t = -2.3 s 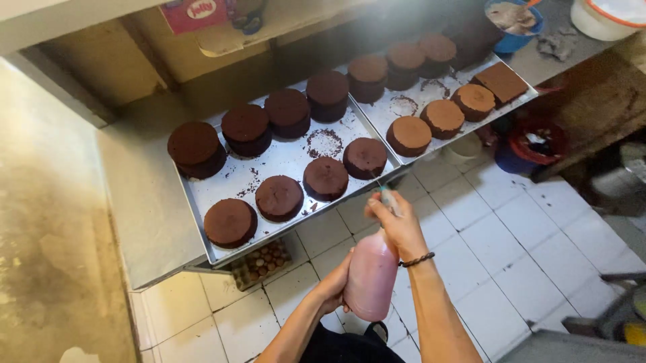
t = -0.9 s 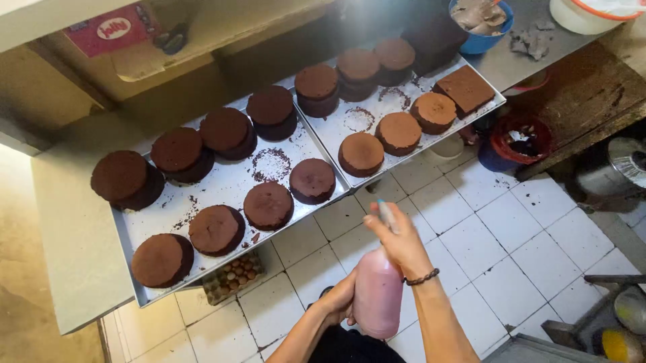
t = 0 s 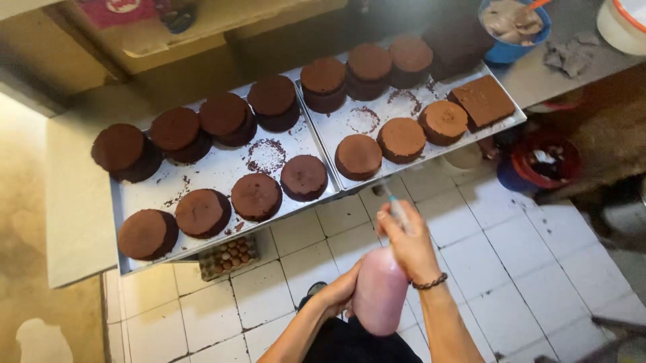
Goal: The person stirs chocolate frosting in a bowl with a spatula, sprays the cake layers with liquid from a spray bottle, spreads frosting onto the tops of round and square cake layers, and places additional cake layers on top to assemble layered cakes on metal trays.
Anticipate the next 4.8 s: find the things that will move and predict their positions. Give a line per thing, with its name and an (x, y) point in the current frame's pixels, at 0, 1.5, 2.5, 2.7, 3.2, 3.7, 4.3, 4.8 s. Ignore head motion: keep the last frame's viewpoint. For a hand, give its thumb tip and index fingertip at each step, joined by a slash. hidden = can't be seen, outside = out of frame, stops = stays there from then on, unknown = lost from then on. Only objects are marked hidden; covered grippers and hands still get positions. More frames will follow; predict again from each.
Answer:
pink spray bottle: (383, 284) (448, 269) (508, 270) (538, 264) (557, 250) (544, 240) (550, 251) (590, 234)
left hand: (366, 255)/(386, 277) (427, 239)/(444, 267) (482, 244)/(502, 268) (509, 241)/(532, 268) (529, 224)/(551, 247) (514, 217)/(543, 244) (522, 226)/(549, 255) (560, 210)/(586, 238)
right hand: (378, 216)/(380, 215) (453, 198)/(453, 197) (517, 203)/(516, 203) (555, 200)/(549, 196) (573, 182)/(568, 175) (539, 178)/(537, 177) (545, 186)/(544, 186) (595, 165)/(588, 162)

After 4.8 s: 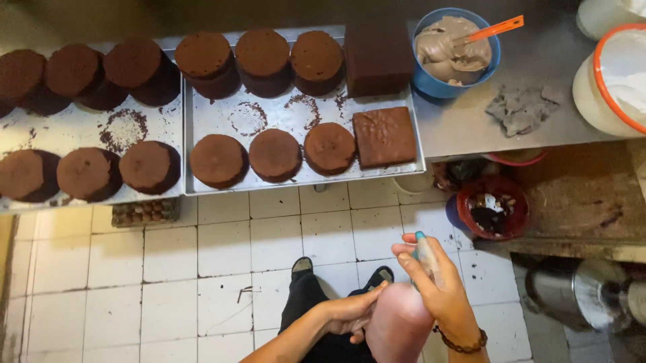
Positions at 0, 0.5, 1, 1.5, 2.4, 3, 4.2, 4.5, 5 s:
pink spray bottle: (401, 318) (454, 312) (461, 296) (453, 292) (545, 46) (528, 39) stops
orange spatula: (487, 32) (487, 32) (487, 32) (487, 32) (487, 32) (468, 41) (462, 87) (492, 95) (484, 131)
left hand: (385, 282)/(404, 318) (446, 281)/(464, 315) (448, 265)/(468, 298) (441, 256)/(463, 298) (473, 129)/(463, 125) (446, 106)/(416, 94) (447, 108)/(416, 87) (445, 108)/(416, 84) (434, 127)/(415, 109)
right hand: (406, 254)/(406, 247) (479, 256)/(477, 253) (497, 242)/(495, 233) (456, 238)/(453, 228) outside (482, 29)/(499, 29) (506, 109)/(490, 82) (546, 113)/(531, 94) (527, 125)/(517, 127)

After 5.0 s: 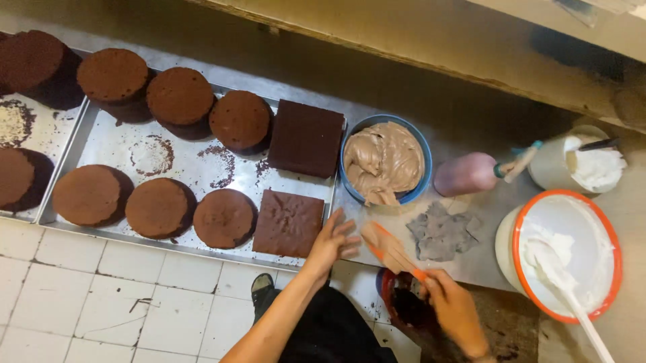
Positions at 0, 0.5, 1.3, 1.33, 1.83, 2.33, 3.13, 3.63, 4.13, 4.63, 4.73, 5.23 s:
orange spatula: (396, 256) (416, 205) (367, 201) (359, 200) outside outside (360, 186) (372, 186) (310, 172) outside outside outside
left hand: (344, 239)/(338, 209) (344, 242)/(345, 212) (318, 267)/(327, 239) (311, 272)/(324, 245) unknown
right hand: (426, 278)/(420, 273) (442, 253)/(437, 241) (398, 220)/(389, 213) (388, 222)/(379, 213) outside outside (363, 228)/(363, 215) (399, 196)/(395, 187) (308, 197)/(313, 191) outside outside outside

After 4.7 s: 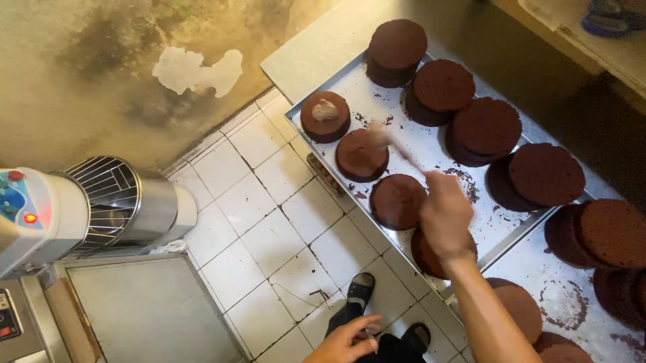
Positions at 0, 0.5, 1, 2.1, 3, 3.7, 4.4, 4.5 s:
orange spatula: (404, 153) (571, 228) outside (627, 331) outside outside outside outside
left hand: (374, 344)/(379, 318) (411, 353)/(419, 332) outside outside outside outside outside outside
right hand: (432, 182)/(427, 173) (613, 274)/(618, 261) outside outside outside outside outside outside

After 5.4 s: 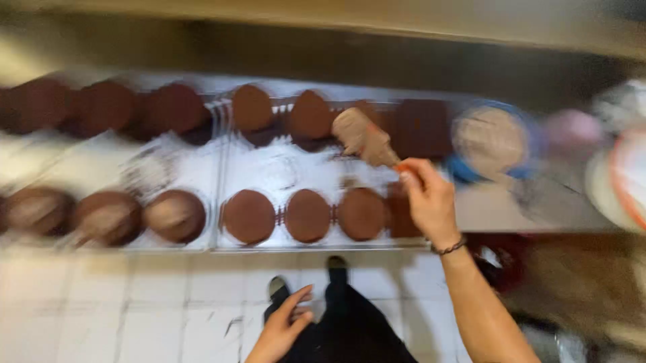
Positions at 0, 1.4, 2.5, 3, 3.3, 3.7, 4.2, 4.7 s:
orange spatula: (373, 147) (361, 192) (579, 192) (553, 235) (552, 225) (590, 191) (568, 140) (545, 169)
left hand: (311, 316)/(311, 289) (358, 309)/(354, 282) (386, 316)/(387, 292) (453, 310)/(449, 288) (459, 304)/(454, 283) (438, 311)/(435, 288) (429, 313)/(423, 288) (436, 309)/(429, 285)
right hand: (405, 174)/(404, 165) (396, 209)/(390, 197) (588, 229)/(591, 219) (577, 271)/(568, 242) (582, 244)/(570, 236) (638, 217)/(628, 203) (598, 138)/(601, 142) (584, 164)/(570, 161)

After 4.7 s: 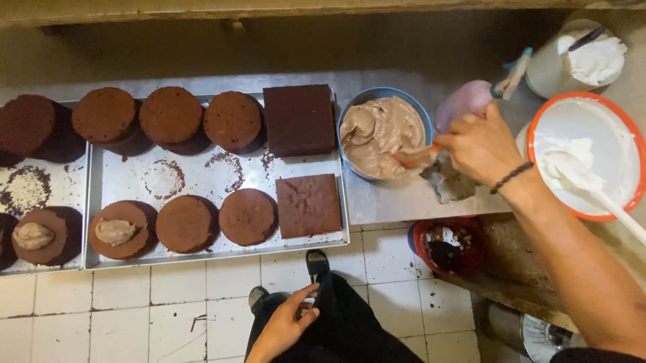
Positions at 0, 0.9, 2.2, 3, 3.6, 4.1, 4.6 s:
orange spatula: (417, 154) (228, 201) (394, 157) (391, 162) (280, 218) (318, 177) (390, 156)
left hand: (315, 313)/(316, 286) (237, 336)/(237, 306) (285, 312)/(286, 287) (259, 319)/(260, 293) (256, 329)/(256, 300) (260, 328)/(259, 302) (275, 320)/(275, 294)
right hand: (453, 147)/(442, 143) (257, 219)/(255, 209) (425, 153)/(413, 149) (407, 170)/(407, 163) (311, 232)/(306, 223) (354, 202)/(352, 193) (407, 153)/(402, 146)

